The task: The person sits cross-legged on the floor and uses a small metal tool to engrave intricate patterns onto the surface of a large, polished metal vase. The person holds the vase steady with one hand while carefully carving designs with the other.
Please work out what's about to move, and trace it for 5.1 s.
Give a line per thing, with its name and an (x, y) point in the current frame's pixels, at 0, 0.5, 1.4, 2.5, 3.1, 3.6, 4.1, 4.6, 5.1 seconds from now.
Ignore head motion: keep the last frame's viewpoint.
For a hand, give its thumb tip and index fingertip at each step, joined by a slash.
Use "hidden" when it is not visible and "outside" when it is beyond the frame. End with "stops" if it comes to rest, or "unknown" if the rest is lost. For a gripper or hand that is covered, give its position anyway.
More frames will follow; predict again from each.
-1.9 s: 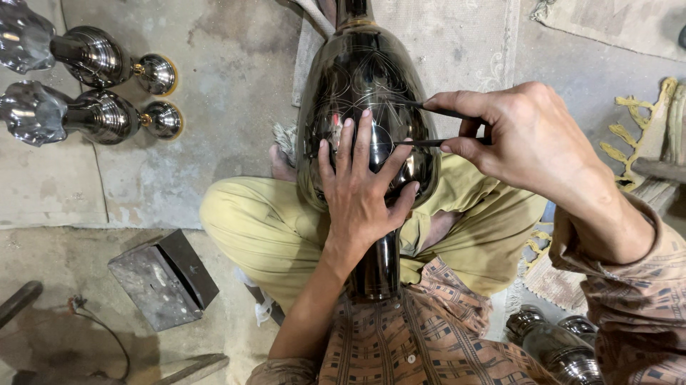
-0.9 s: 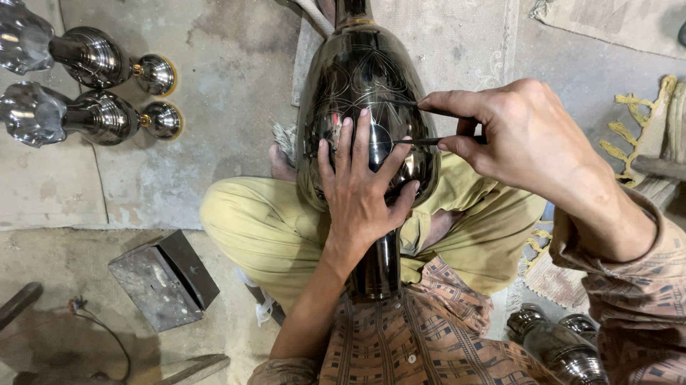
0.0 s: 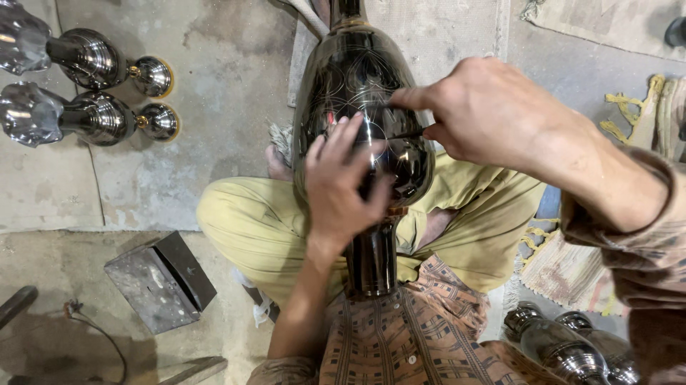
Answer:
black metal divider compass: (416, 120) (400, 147) (405, 153) (417, 158) (421, 156) (419, 161) (420, 158) (420, 158) (443, 121)
left hand: (391, 172)/(381, 139) (349, 151)/(345, 114) (347, 149)/(346, 113) (354, 160)/(382, 126) (362, 163)/(391, 131) (361, 163)/(389, 131) (361, 164)/(390, 131) (357, 164)/(380, 130) (303, 129)/(290, 99)
right hand: (435, 121)/(394, 99) (409, 173)/(442, 181) (431, 164)/(440, 156) (443, 166)/(417, 157) (434, 160)/(430, 126) (425, 153)/(455, 158) (438, 156)/(437, 127) (435, 164)/(438, 145) (437, 125)/(431, 127)

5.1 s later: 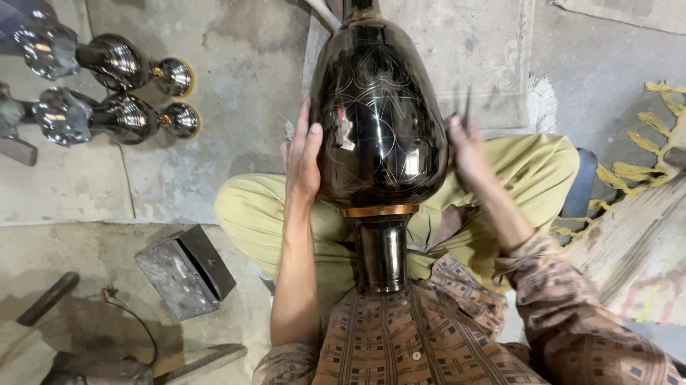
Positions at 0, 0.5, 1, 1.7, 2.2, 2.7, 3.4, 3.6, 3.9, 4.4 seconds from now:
black metal divider compass: (463, 115) (456, 133) (476, 123) (462, 124) stops
left hand: (315, 126)/(304, 96) (298, 148)/(312, 124) (378, 167)/(377, 153) (414, 185)/(411, 143) stops
right hand: (456, 120)/(450, 121) (453, 134)/(451, 136) (464, 153)/(477, 102) (456, 148)/(449, 102) (453, 146)/(444, 102) stops

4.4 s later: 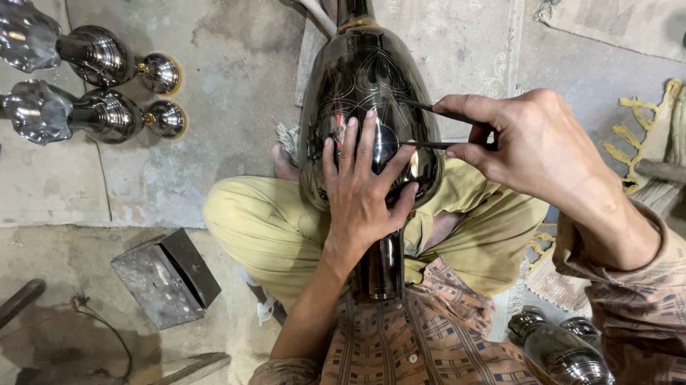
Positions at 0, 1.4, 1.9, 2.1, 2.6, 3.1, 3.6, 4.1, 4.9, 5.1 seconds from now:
black metal divider compass: (461, 129) (406, 146) (407, 147) (415, 154) (408, 146) (408, 148) (418, 156) (428, 156) stops
left hand: (413, 185)/(410, 147) (340, 171)/(356, 127) (341, 171)/(357, 127) (342, 172)/(358, 128) (343, 170)/(359, 126) (342, 170)/(363, 126) (342, 172)/(362, 127) (367, 166)/(393, 129) stops
right hand: (454, 150)/(444, 107) (427, 166)/(450, 178) (425, 169)/(436, 169) (440, 167)/(446, 158) (421, 164)/(435, 166) (432, 167)/(444, 160) (447, 165)/(436, 152) (451, 163)/(452, 161) (444, 156)/(442, 130) (440, 153)/(434, 122)

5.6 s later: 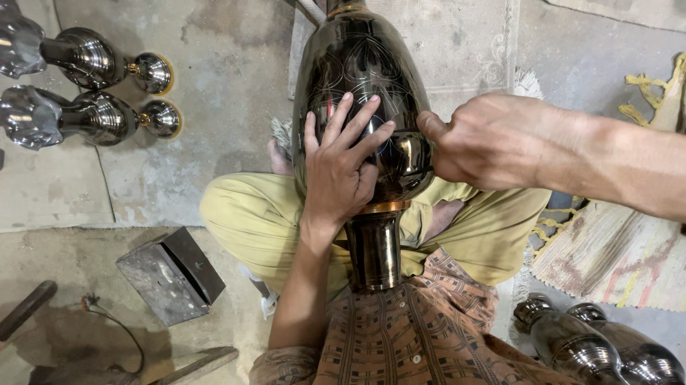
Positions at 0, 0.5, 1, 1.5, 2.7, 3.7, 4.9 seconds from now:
large dark engraved metal vase: (363, 115) (364, 116) (365, 114) (360, 116) (354, 124) stops
black metal divider compass: (427, 150) (428, 148) (425, 147) (416, 148) (399, 148) (404, 146) (408, 141)
left hand: (364, 164)/(391, 127) (364, 164)/(391, 126) (362, 161)/(389, 125) (356, 159)/(386, 123) (419, 143)/(415, 116) (344, 165)/(362, 109) (428, 158)/(424, 111)
right hand: (435, 158)/(455, 140) (432, 144)/(424, 103) (434, 156)/(432, 112) (433, 150)/(484, 140) (402, 167)/(427, 147) (414, 162)/(446, 171) (419, 156)/(455, 164)

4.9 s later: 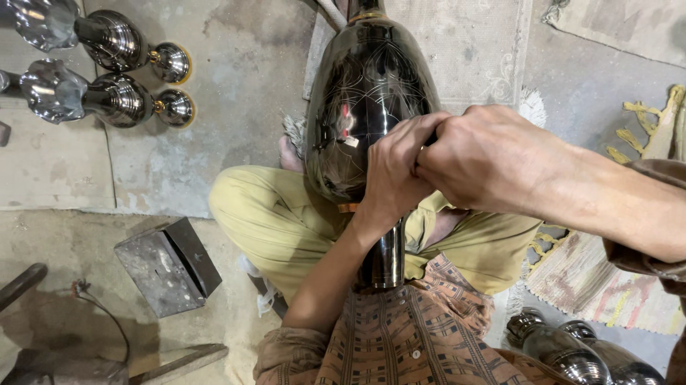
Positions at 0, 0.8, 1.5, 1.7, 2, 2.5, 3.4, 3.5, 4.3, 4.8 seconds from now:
black metal divider compass: (429, 141) (422, 144) (425, 145) (422, 142) (425, 147) (423, 139) (422, 142) (423, 142) (434, 162) (445, 154)
left hand: (445, 160)/(447, 114) (432, 173)/(421, 96) (402, 191)/(386, 111) (402, 192)/(388, 113) (399, 193)/(389, 114) (401, 192)/(401, 123) (395, 193)/(407, 129) stops
right hand: (439, 156)/(473, 166) (450, 160)/(479, 176) (438, 173)/(475, 179) (437, 174)/(470, 182) (441, 170)/(470, 176) (448, 159)/(478, 172) (432, 169)/(435, 152) (434, 170)/(434, 152) (476, 163)/(427, 154) (461, 156)/(463, 133)

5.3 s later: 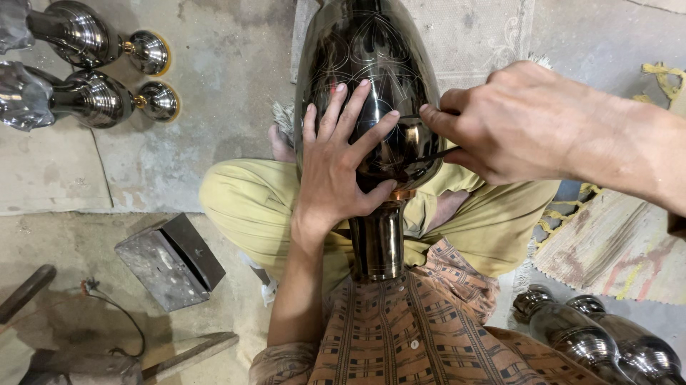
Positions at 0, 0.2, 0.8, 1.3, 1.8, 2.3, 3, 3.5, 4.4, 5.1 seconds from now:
black metal divider compass: (439, 141) (439, 139) (441, 133) (490, 88) (460, 107) (488, 121) (485, 108) (483, 106) (482, 108) (472, 107)
left hand: (389, 185)/(394, 118) (390, 183)/(396, 119) (389, 185)/(396, 119) (352, 131)/(327, 79) (299, 124)/(294, 82) (313, 136)/(299, 99) (426, 181)/(420, 126) stops
right hand: (451, 151)/(439, 116) (453, 143)/(440, 115) (455, 129)/(435, 112) (455, 106)/(452, 79) (449, 116)/(444, 119) (470, 135)/(465, 130) (470, 127)/(469, 84) (471, 126)/(466, 82) (470, 128)/(462, 82) (471, 122)/(456, 82)

